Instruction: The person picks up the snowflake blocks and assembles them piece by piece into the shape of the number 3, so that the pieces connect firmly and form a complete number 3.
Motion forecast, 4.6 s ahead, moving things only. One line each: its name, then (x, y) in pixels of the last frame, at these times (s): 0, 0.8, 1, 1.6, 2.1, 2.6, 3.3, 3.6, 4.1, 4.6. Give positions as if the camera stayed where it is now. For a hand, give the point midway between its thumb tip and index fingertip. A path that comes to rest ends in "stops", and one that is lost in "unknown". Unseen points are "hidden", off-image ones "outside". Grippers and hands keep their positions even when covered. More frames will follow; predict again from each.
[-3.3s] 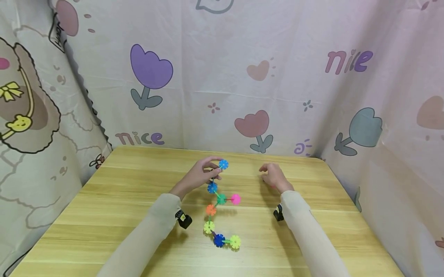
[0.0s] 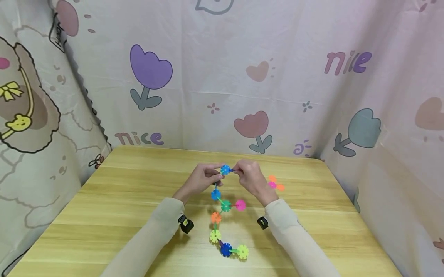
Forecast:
multicolored snowflake block assembly: (226, 206) (226, 208) (223, 207) (216, 207) stops
pink snowflake block: (273, 185) (273, 185) (273, 185) (273, 185) (272, 184) (265, 178) (249, 172) (243, 171) (235, 171) (234, 172)
right hand: (230, 171) (228, 174) (237, 172) (264, 181) (267, 186) (259, 179) (244, 171) (237, 170) (230, 170) (229, 170)

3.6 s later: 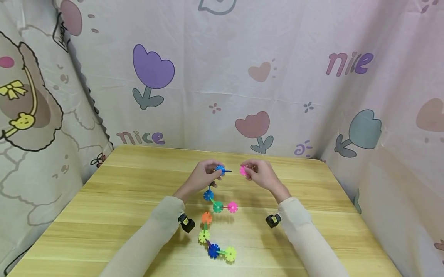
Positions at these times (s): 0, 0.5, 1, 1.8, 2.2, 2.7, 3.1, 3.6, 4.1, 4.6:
pink snowflake block: (244, 171) (237, 171) (236, 172) (236, 173) (237, 172) (235, 172) (234, 172) stops
right hand: (238, 170) (231, 170) (230, 170) (230, 171) (230, 170) (230, 170) (228, 170) (232, 170) (253, 170) (268, 177)

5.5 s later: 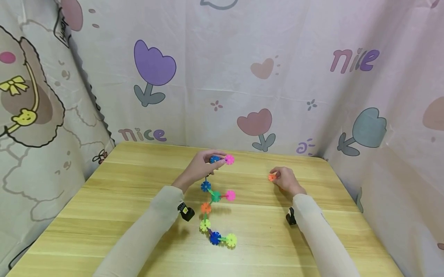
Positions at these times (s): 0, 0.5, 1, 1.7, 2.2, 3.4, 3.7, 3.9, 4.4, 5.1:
multicolored snowflake block assembly: (216, 196) (216, 197) (217, 198) (218, 199) (219, 201) (222, 200) stops
orange snowflake block: (271, 177) (269, 175) (258, 166) (247, 163) (244, 164) (240, 162) (239, 164) (238, 165) stops
right hand: (269, 179) (264, 175) (254, 167) (239, 164) (237, 166) (238, 164) (235, 167) (234, 167) (236, 169) (279, 186)

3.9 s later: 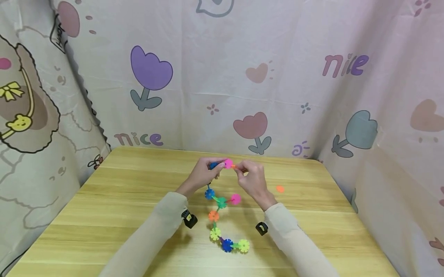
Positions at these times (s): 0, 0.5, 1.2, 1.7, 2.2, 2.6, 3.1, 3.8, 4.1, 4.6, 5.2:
orange snowflake block: (280, 189) (280, 189) (279, 188) (264, 185) (246, 176) (240, 173) (237, 175) (239, 175) (238, 175) (238, 175) (236, 172)
right hand: (231, 170) (233, 171) (275, 188) (260, 184) (242, 176) (236, 173) (234, 175) (236, 176) (236, 176) (234, 176) (233, 174)

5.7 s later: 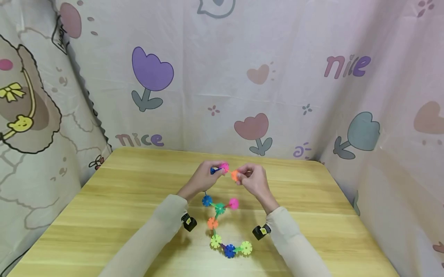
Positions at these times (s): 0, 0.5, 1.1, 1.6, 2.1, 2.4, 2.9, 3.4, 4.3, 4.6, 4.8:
multicolored snowflake block assembly: (220, 209) (217, 205) (215, 202) (215, 200) (214, 195) (216, 190) (226, 178) (227, 176) (228, 196) (229, 198) (231, 198)
dark blue snowflake block: hidden hidden hidden hidden hidden hidden hidden (198, 162) (216, 171) (222, 173) (222, 173)
pink snowflake block: (224, 167) (218, 164) (210, 163) (209, 162) (204, 161) (200, 160) (199, 167) (203, 170) (209, 174) (215, 173) (216, 174)
orange snowflake block: (230, 172) (225, 168) (217, 166) (215, 164) (210, 162) (206, 161) (203, 170) (197, 177) hidden hidden hidden
orange snowflake block: (235, 176) (231, 172) (223, 168) (222, 167) (217, 163) (212, 162) (207, 173) (200, 182) (205, 186) (210, 183) (210, 183)
left hand: (223, 169) (216, 165) (207, 163) (204, 162) (197, 160) (195, 158) (193, 164) (194, 170) (208, 174) stops
right hand: (233, 177) (229, 172) (219, 213) (211, 233) (220, 220) (226, 206) (241, 187) (242, 180) (235, 214) (236, 219) (237, 220)

